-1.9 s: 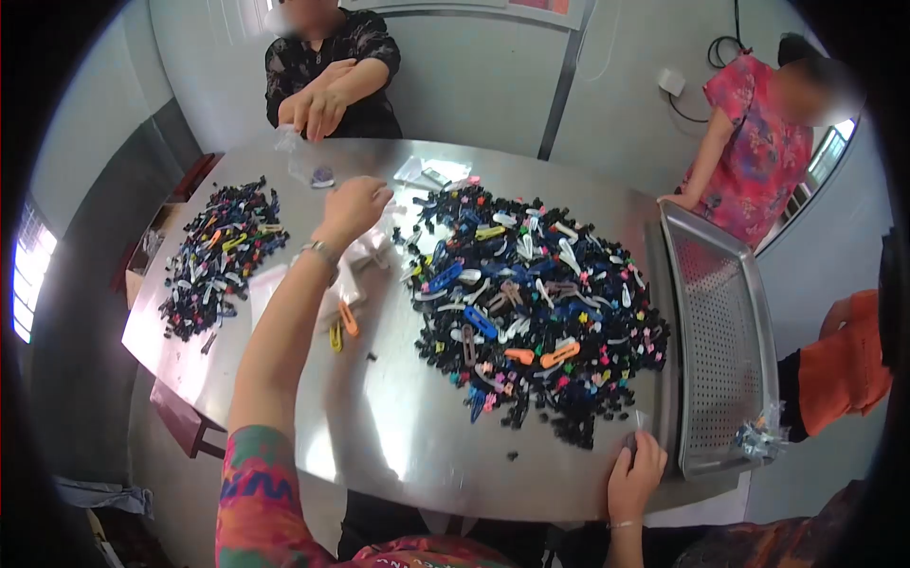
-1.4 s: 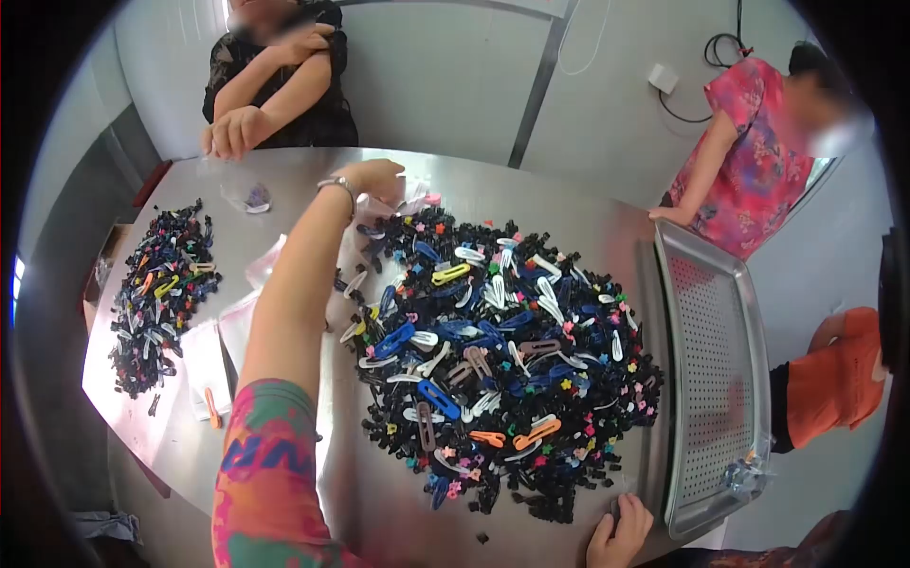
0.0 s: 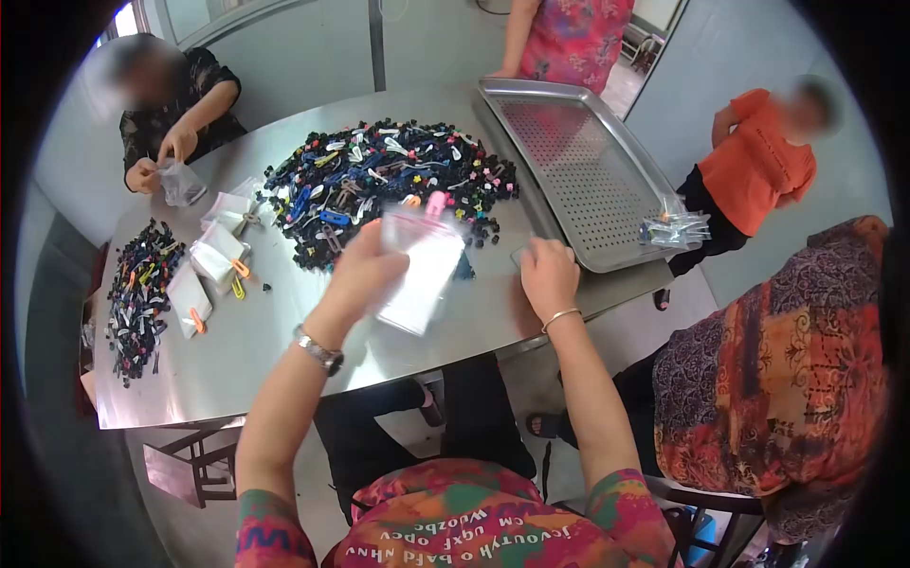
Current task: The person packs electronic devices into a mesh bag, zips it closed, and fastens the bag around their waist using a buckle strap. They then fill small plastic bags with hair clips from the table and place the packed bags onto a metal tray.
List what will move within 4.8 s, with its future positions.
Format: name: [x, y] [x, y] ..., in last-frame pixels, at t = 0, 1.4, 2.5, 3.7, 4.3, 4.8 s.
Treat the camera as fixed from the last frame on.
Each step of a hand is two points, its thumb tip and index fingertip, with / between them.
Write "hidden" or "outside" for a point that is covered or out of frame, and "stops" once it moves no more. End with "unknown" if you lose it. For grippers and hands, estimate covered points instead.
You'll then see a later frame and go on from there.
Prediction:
stack of clear plastic bags: [421, 270] [425, 301] [512, 264] [526, 267] stops
small clear plastic bag: hidden hidden hidden [400, 251] [400, 271] [382, 287]
pink snap hair clip: [435, 207] [376, 200] stops
left hand: [405, 257]/[406, 237] [413, 294]/[414, 267] [496, 268]/[491, 269] [394, 270]/[395, 270] [364, 278]/[355, 255] [348, 264]/[373, 256]
right hand: [526, 256]/[531, 244] [525, 282]/[537, 267] [532, 264]/[542, 251] [429, 288]/[431, 263] [437, 270]/[441, 265] [409, 323]/[397, 318]

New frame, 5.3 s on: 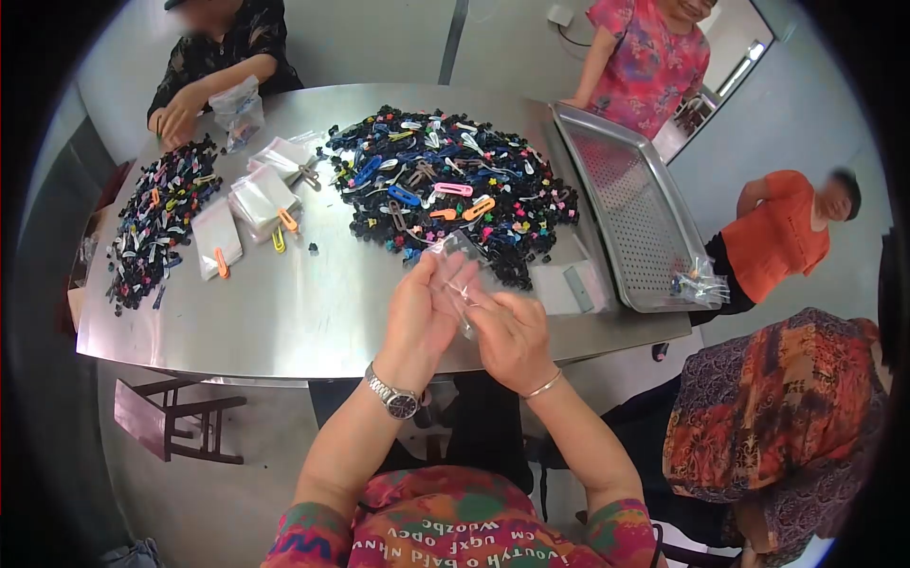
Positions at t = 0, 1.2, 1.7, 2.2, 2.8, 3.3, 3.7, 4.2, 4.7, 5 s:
small clear plastic bag: [459, 278] [270, 271] [339, 235] [370, 209] [386, 205] [379, 206] [379, 207] [388, 204] [397, 211] [391, 206]
yellow flower claw clip: hidden hidden hidden hidden hidden [384, 208] [358, 206] [374, 205] hidden hidden
white snap hair clip: hidden hidden hidden hidden hidden hidden [434, 244] [401, 214] [386, 212] [392, 210]
left hand: [423, 252]/[445, 247] [230, 258]/[239, 250] [304, 203]/[314, 199] [339, 183]/[348, 178] [367, 184]/[377, 183] [346, 191]/[358, 189] [343, 190]/[351, 185] [361, 185]/[370, 181] [367, 192]/[375, 191] [373, 190]/[386, 188]
right hand: [482, 323]/[470, 308] [313, 262]/[301, 249] [418, 222]/[415, 217] [431, 205]/[433, 198] [399, 219]/[400, 200] [415, 178]/[415, 165] [440, 248]/[445, 242] [412, 212]/[416, 209] [415, 191]/[417, 163] [396, 195]/[395, 175]

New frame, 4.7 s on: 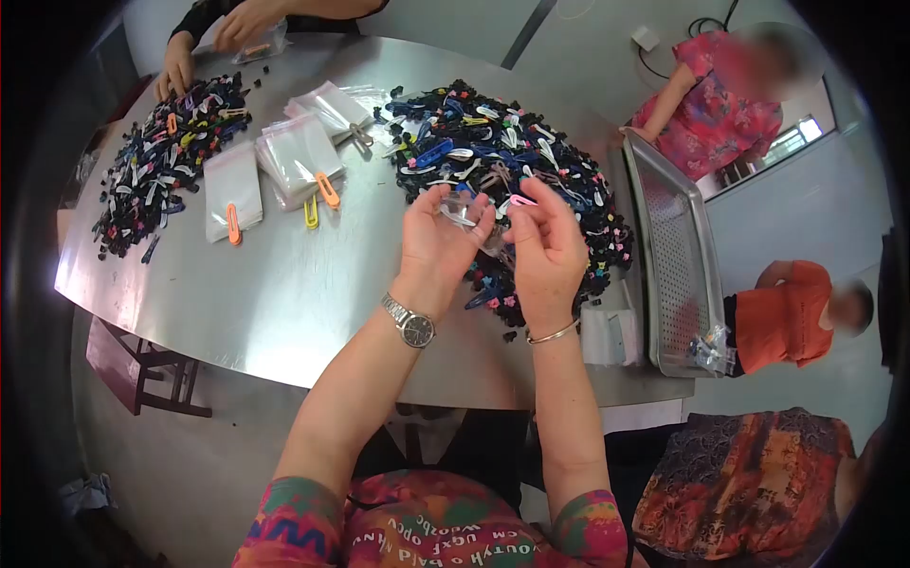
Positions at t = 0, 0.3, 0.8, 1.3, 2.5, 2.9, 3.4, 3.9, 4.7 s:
small clear plastic bag: [471, 220] [474, 218] [458, 208] [463, 212] [520, 223] [533, 241] [574, 312] [583, 309] [550, 329]
yellow flower claw clip: hidden hidden hidden hidden [494, 246] [519, 266] hidden hidden [569, 360]
left hand: [440, 187]/[450, 189] [449, 188]/[465, 191] [426, 182]/[435, 183] [427, 180]/[441, 178] [494, 204]/[497, 198] [500, 214]/[506, 210] [578, 266]/[574, 271] [564, 298]/[566, 297] [563, 292]/[565, 289]
right hand: [514, 214]/[525, 182] [493, 214]/[495, 188] [476, 323]/[477, 296] [534, 243]/[533, 237] [582, 235]/[599, 205] [576, 244]/[554, 245] [598, 304]/[589, 306] [613, 314]/[605, 308] [590, 324]/[590, 313]

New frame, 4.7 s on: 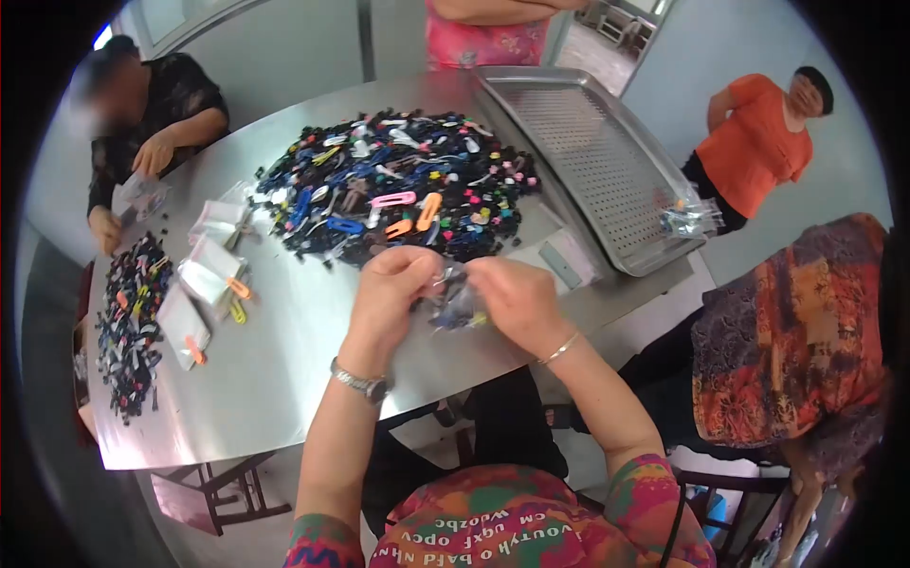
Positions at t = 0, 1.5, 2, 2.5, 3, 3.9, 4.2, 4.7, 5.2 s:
small clear plastic bag: [455, 298] [675, 215] stops
small clear plastic bag: hidden [557, 245] [434, 247] [432, 241] [432, 232] [404, 240] [370, 251] [376, 250] [314, 258]
left hand: [432, 261]/[437, 256] [404, 240]/[404, 227] [415, 241]/[428, 243] [432, 254]/[433, 256] [385, 231]/[373, 204] [368, 231]/[384, 200] [345, 237]/[370, 194] [334, 227]/[347, 199] [260, 244]/[273, 223]
right hand: [478, 274]/[474, 264] [569, 239]/[566, 235] [450, 295]/[435, 285] [439, 264]/[446, 241] [463, 226]/[468, 230] [427, 263]/[415, 244] [425, 266]/[404, 242] [412, 284]/[400, 249] [431, 216]/[428, 207]

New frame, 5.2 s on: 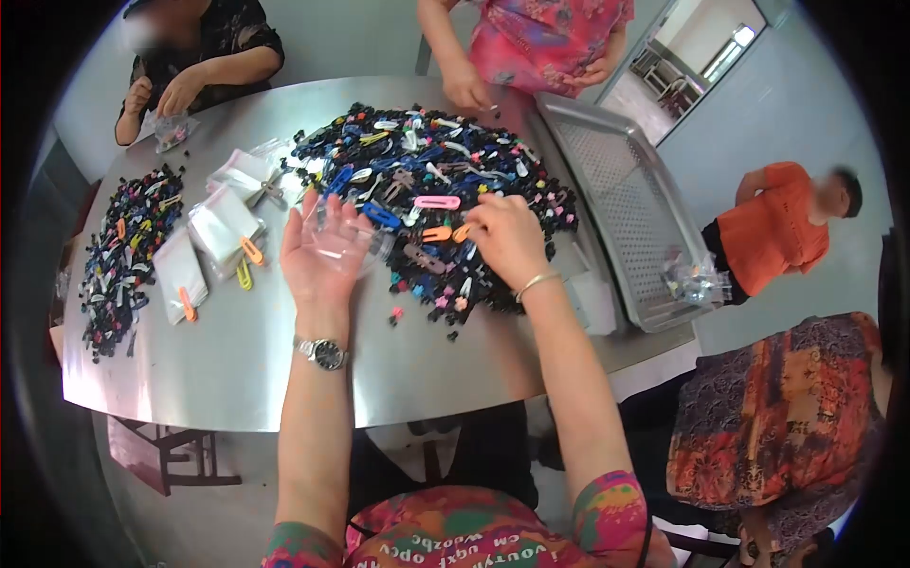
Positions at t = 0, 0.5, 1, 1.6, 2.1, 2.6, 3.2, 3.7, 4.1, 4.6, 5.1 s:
small clear plastic bag: [347, 241] [350, 233] [355, 240] [396, 218] [395, 230] [398, 233] [347, 222] [387, 238] [397, 242] [400, 243] [374, 226]
light orange snap hair clip: [464, 231] [439, 201] [474, 236] [510, 197] [417, 262] [418, 241] [348, 228] [380, 239] [394, 247] [410, 249] [372, 232]
pink snap hair clip: [437, 202] [430, 195] [476, 230] [503, 193] [418, 256] [432, 240] [327, 220] [359, 223] [375, 228] [391, 232] [352, 222]
pink flower claw clip: [461, 302] [461, 302] [461, 302] [461, 302] hidden hidden hidden hidden [441, 298] [422, 239] [382, 222]
left hand: [293, 212]/[312, 193] [306, 201]/[323, 184] [316, 201]/[334, 188] [348, 180]/[366, 173] [351, 194]/[368, 185] [361, 195]/[380, 184] [298, 211]/[319, 202] [336, 204]/[356, 196] [352, 207]/[368, 204] [362, 210]/[383, 210] [322, 210]/[343, 203]
right hand: [475, 229]/[475, 220] [449, 203]/[452, 194] [482, 234]/[486, 229] [514, 195]/[506, 181] [432, 263]/[429, 254] [425, 248]/[429, 231] [456, 287]/[459, 265] [435, 321]/[439, 304] [441, 306]/[442, 297] [428, 244]/[431, 233] [396, 325]/[393, 308]

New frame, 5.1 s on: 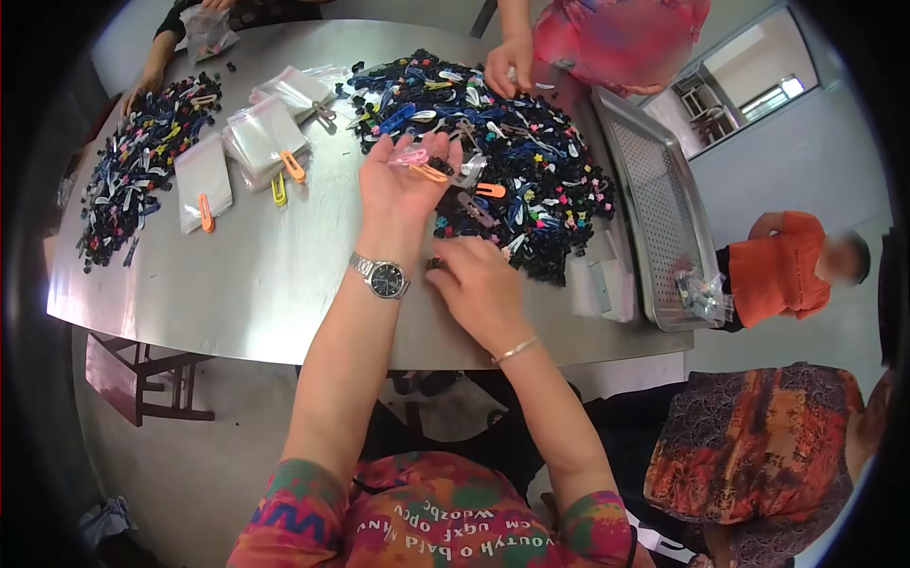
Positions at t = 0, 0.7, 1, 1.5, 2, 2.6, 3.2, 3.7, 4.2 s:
small clear plastic bag: [434, 166] [442, 176] [456, 181] [555, 219] [580, 245] [701, 269] [705, 287] [700, 294] [719, 309]
light orange snap hair clip: [429, 172] [439, 180] [461, 195] [562, 224] [593, 250] hidden hidden [698, 295] [717, 309]
pink snap hair clip: [409, 158] [419, 160] [438, 166] [556, 226] [590, 270] [699, 285] hidden hidden hidden
coral flower claw clip: [434, 263] [486, 203] [472, 182] hidden hidden hidden hidden hidden hidden
left hand: [383, 138]/[407, 136] [400, 137]/[417, 136] [417, 142]/[438, 141] [504, 177]/[497, 143] [565, 242]/[568, 239] [558, 223]/[555, 205] [554, 226]/[552, 211] [552, 236]/[551, 226] [541, 227]/[543, 215]
right hand: [442, 268]/[443, 250] [492, 213]/[499, 204] [498, 187]/[515, 162] [585, 170]/[575, 171] [667, 184]/[645, 166] [724, 267]/[709, 262] [681, 300]/[681, 291] [680, 281]/[685, 280] [711, 273]/[710, 271]

